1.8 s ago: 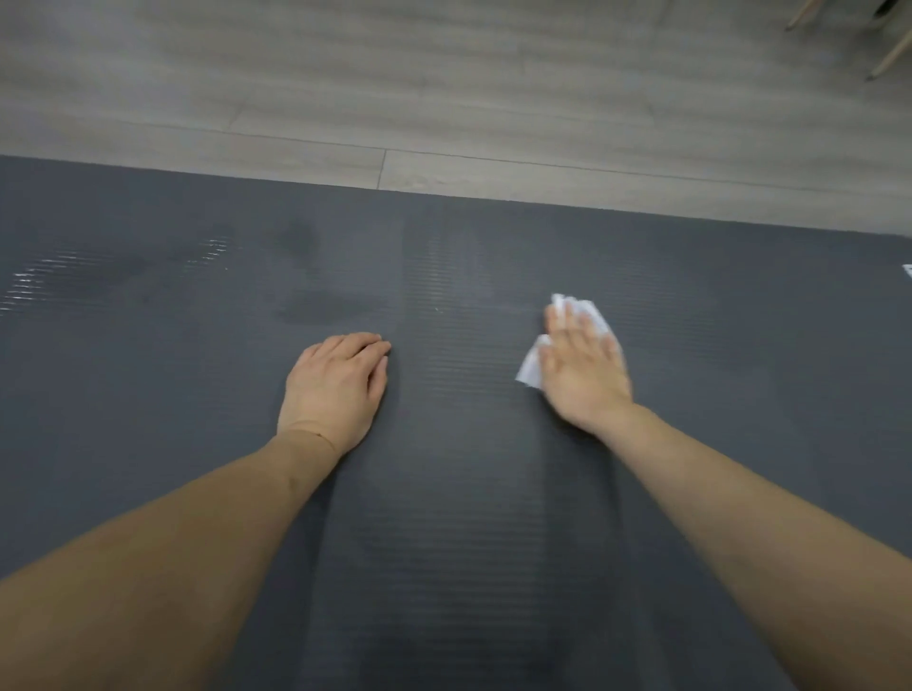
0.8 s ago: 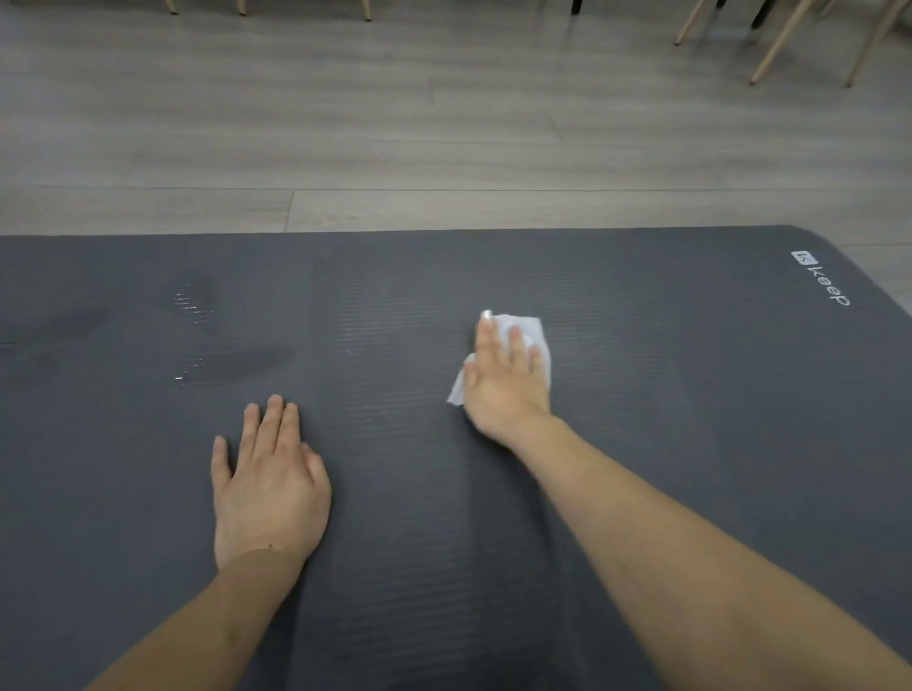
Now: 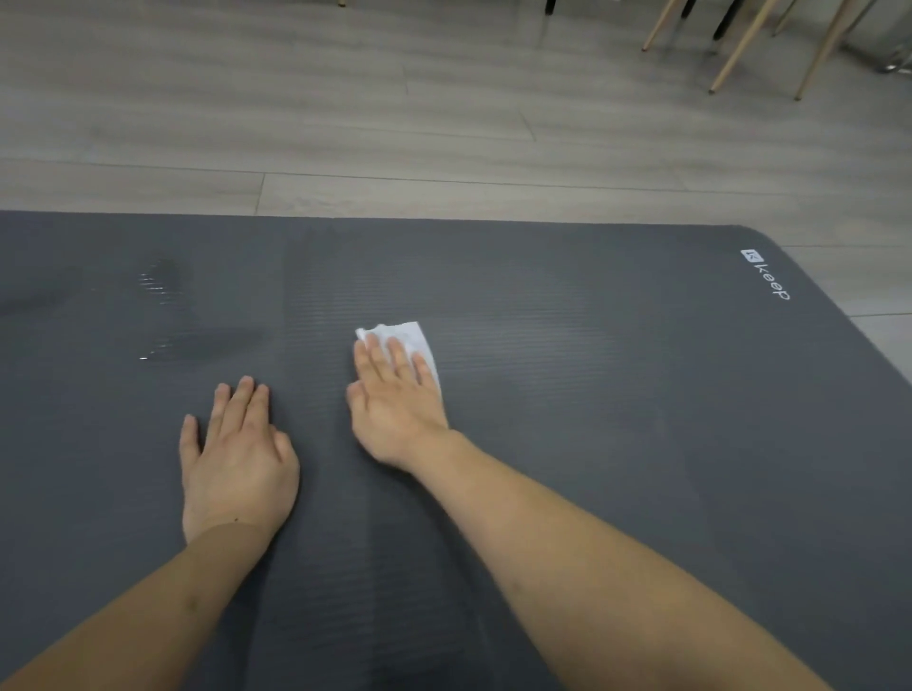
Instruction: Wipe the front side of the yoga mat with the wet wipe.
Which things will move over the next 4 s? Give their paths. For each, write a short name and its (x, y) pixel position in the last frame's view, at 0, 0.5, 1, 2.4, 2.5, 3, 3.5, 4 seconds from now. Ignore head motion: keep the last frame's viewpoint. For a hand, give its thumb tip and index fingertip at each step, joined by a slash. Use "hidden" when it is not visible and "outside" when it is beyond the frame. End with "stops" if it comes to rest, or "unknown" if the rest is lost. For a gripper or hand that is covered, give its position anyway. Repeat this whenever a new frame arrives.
white wet wipe: (399, 359) (455, 384) (426, 394) (422, 402) (422, 389) (487, 407) (547, 413) (558, 426)
left hand: (266, 430)/(255, 390) (266, 431)/(255, 392) (265, 431)/(256, 392) (267, 427)/(257, 387) (264, 426)/(257, 385) (231, 490)/(233, 435) (237, 488)/(234, 435) (276, 490)/(271, 456)
right hand: (364, 380)/(374, 338) (417, 409)/(424, 365) (444, 415)/(418, 383) (410, 416)/(413, 370) (401, 399)/(410, 355) (461, 426)/(475, 382) (531, 423)/(543, 387) (541, 439)/(549, 398)

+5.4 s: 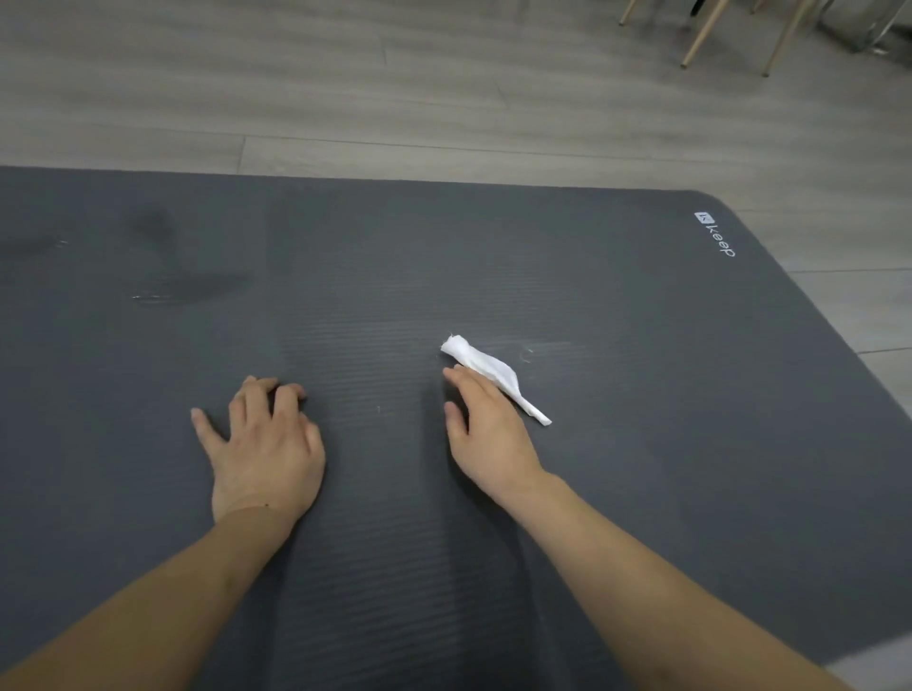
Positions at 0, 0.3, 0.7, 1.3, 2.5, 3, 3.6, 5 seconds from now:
white wet wipe: (492, 373) (476, 364) (474, 411) (468, 441) (482, 467) (529, 479) (576, 422) (579, 382)
left hand: (294, 423)/(295, 408) (296, 419)/(296, 405) (312, 415)/(316, 403) (462, 435)/(463, 433) (410, 423)/(414, 427) (435, 457)/(437, 442) (299, 433)/(288, 407) (288, 444)/(284, 410)
right hand: (451, 405)/(447, 372) (478, 375)/(493, 356) (472, 404)/(475, 405) (491, 429)/(506, 415) (530, 460)/(522, 415) (503, 465)/(503, 420) (539, 413)/(541, 375) (554, 381)/(565, 339)

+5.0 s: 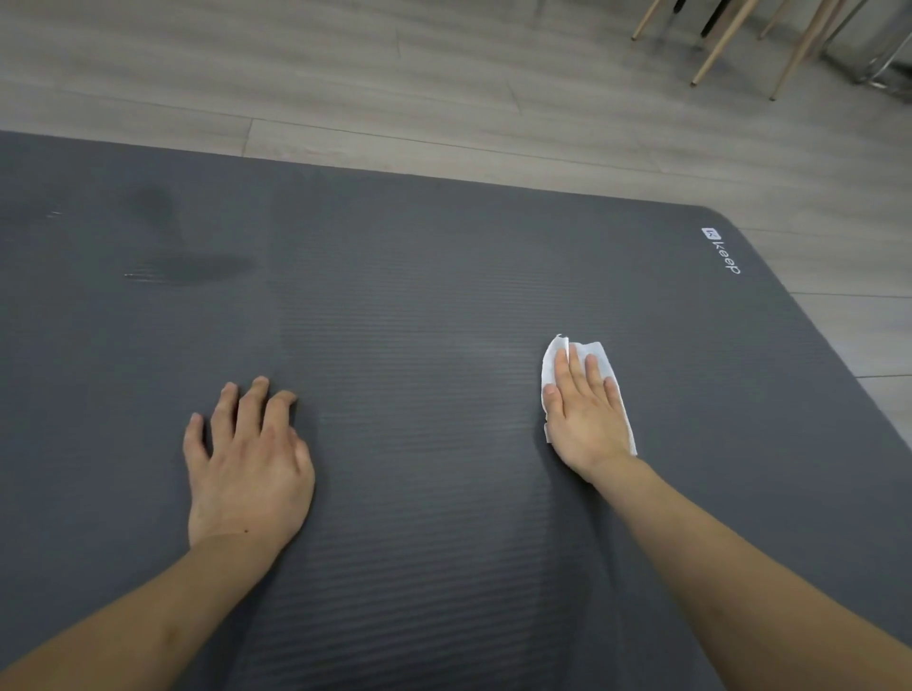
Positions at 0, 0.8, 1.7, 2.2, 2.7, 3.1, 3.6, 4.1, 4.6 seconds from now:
white wet wipe: (584, 390) (415, 393) (408, 389) (371, 449) (350, 467) (387, 473) (371, 456) (358, 416) (349, 448)
left hand: (282, 439)/(279, 403) (278, 433)/(284, 405) (247, 444)/(266, 415) (347, 417)/(354, 416) (326, 431)/(328, 441) (359, 476)/(362, 470) (328, 452)/(333, 439) (300, 410)/(294, 385) (275, 437)/(266, 400)
right hand: (559, 388)/(572, 346) (358, 412)/(364, 364) (405, 404)/(407, 409) (373, 419)/(377, 411) (383, 429)/(381, 441) (425, 402)/(419, 412) (416, 379)/(419, 395) (430, 370)/(425, 365) (343, 427)/(348, 390)

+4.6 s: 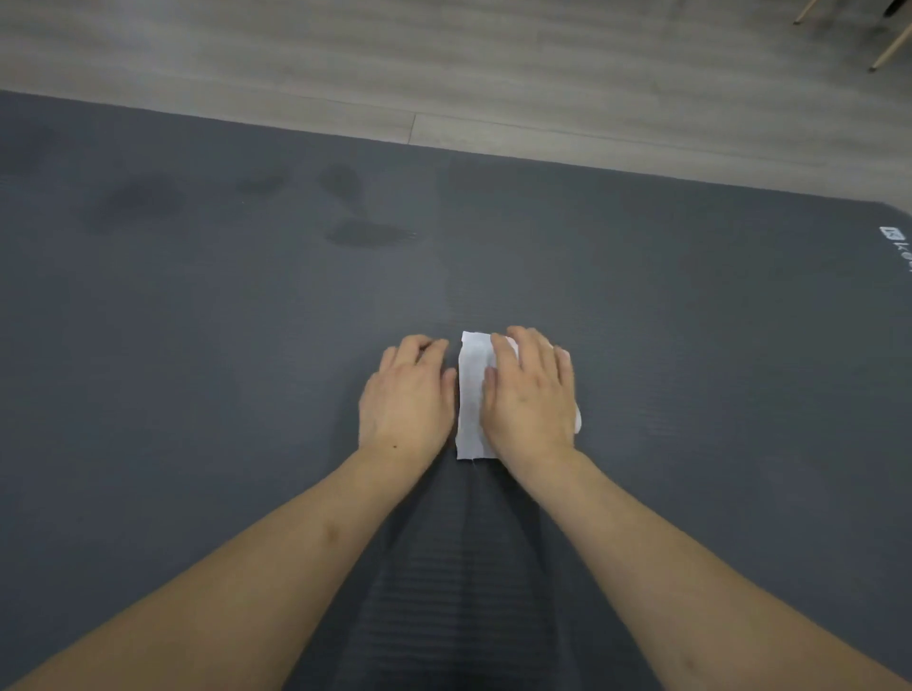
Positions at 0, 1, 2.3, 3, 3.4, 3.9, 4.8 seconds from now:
white wet wipe: (502, 395) (529, 376) (671, 389) (656, 425) (643, 423) (645, 386) (499, 364)
left hand: (448, 372)/(438, 342) (419, 377)/(417, 356) (435, 399)/(418, 361) (436, 399)/(418, 360) (437, 399)/(419, 359) (405, 401)/(411, 369) (400, 412)/(408, 381)
right hand: (500, 374)/(504, 344) (491, 374)/(501, 333) (640, 426)/(657, 389) (662, 425)/(660, 420) (644, 404)/(655, 398) (652, 385)/(647, 402) (515, 374)/(511, 374)

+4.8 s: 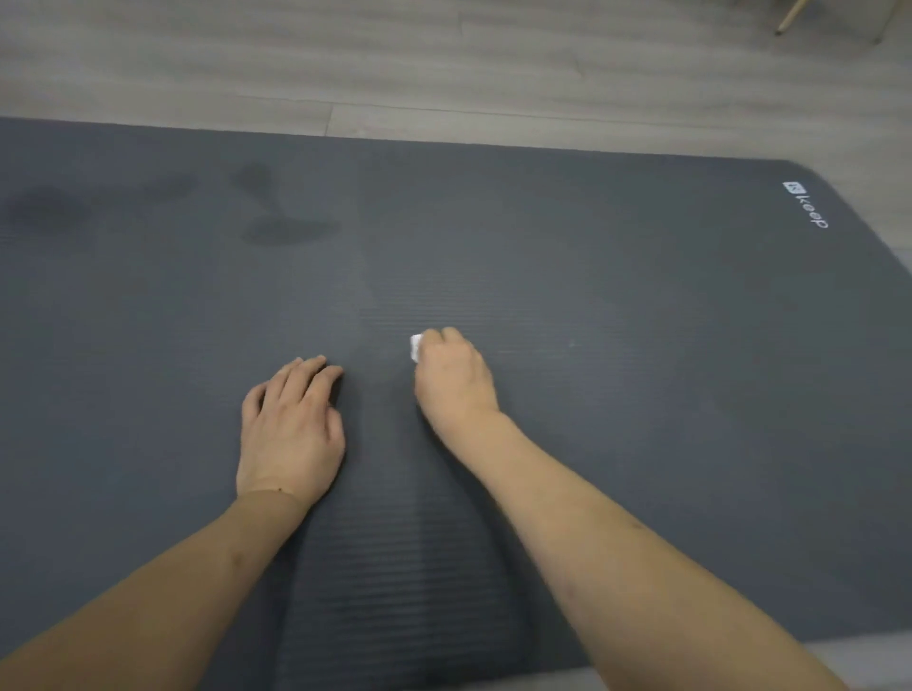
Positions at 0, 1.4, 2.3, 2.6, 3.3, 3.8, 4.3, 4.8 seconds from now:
white wet wipe: (418, 348) (739, 381) (467, 338) (574, 351) (516, 354) (404, 330) (402, 415) (546, 379)
left hand: (320, 406)/(328, 374) (341, 409)/(334, 376) (339, 411)/(333, 379) (333, 406)/(331, 370) (314, 413)/(307, 374) (301, 423)/(294, 391) (307, 421)/(307, 390) (318, 437)/(318, 406)
right hand: (433, 356)/(432, 356) (751, 389)/(754, 403) (481, 350)/(478, 345) (589, 362)/(588, 369) (524, 360)/(522, 365) (413, 330)/(417, 336) (431, 424)/(423, 422) (561, 392)/(566, 398)

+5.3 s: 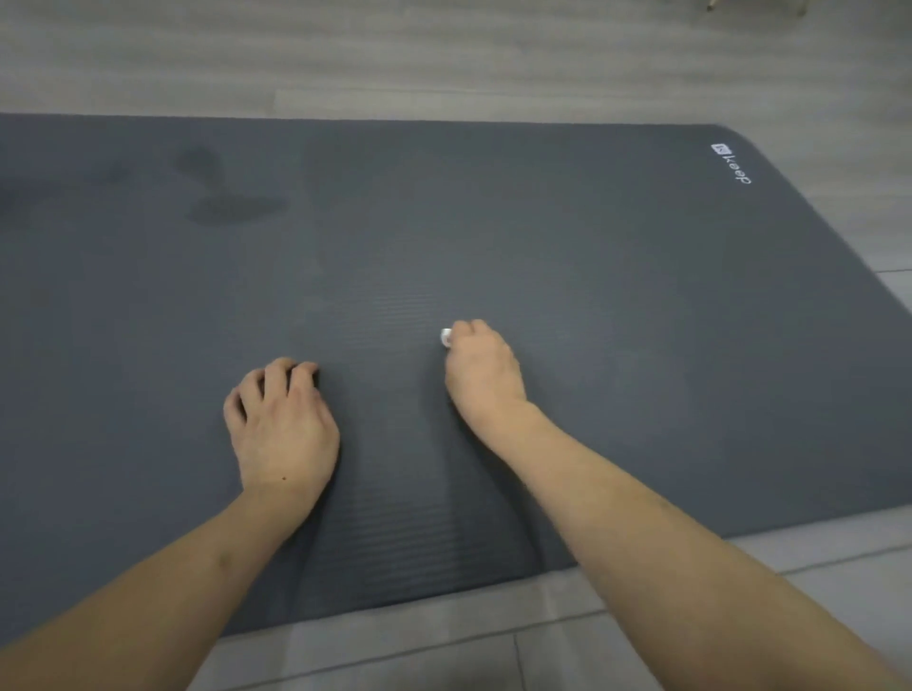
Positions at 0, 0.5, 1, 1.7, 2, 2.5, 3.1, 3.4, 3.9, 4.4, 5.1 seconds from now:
white wet wipe: (446, 338) (417, 358) (482, 372) (418, 402) (667, 384) (714, 407) (500, 390) (342, 377) (351, 316) (381, 476) (601, 409)
left hand: (307, 400)/(308, 378) (329, 406)/(329, 381) (331, 408)/(331, 380) (294, 431)/(300, 401) (309, 433)/(305, 400) (312, 432)/(306, 401) (242, 439)/(243, 408) (246, 438)/(244, 404) (251, 439)/(247, 407) (256, 442)/(257, 412) (310, 475)/(317, 443)
right hand: (461, 343)/(461, 343) (433, 368)/(426, 363) (502, 396)/(488, 385) (443, 421)/(432, 410) (681, 403)/(672, 396) (732, 423)/(727, 431) (510, 399)/(505, 401) (363, 388)/(347, 378) (366, 318)/(359, 324) (396, 482)/(393, 482) (619, 423)/(615, 436)

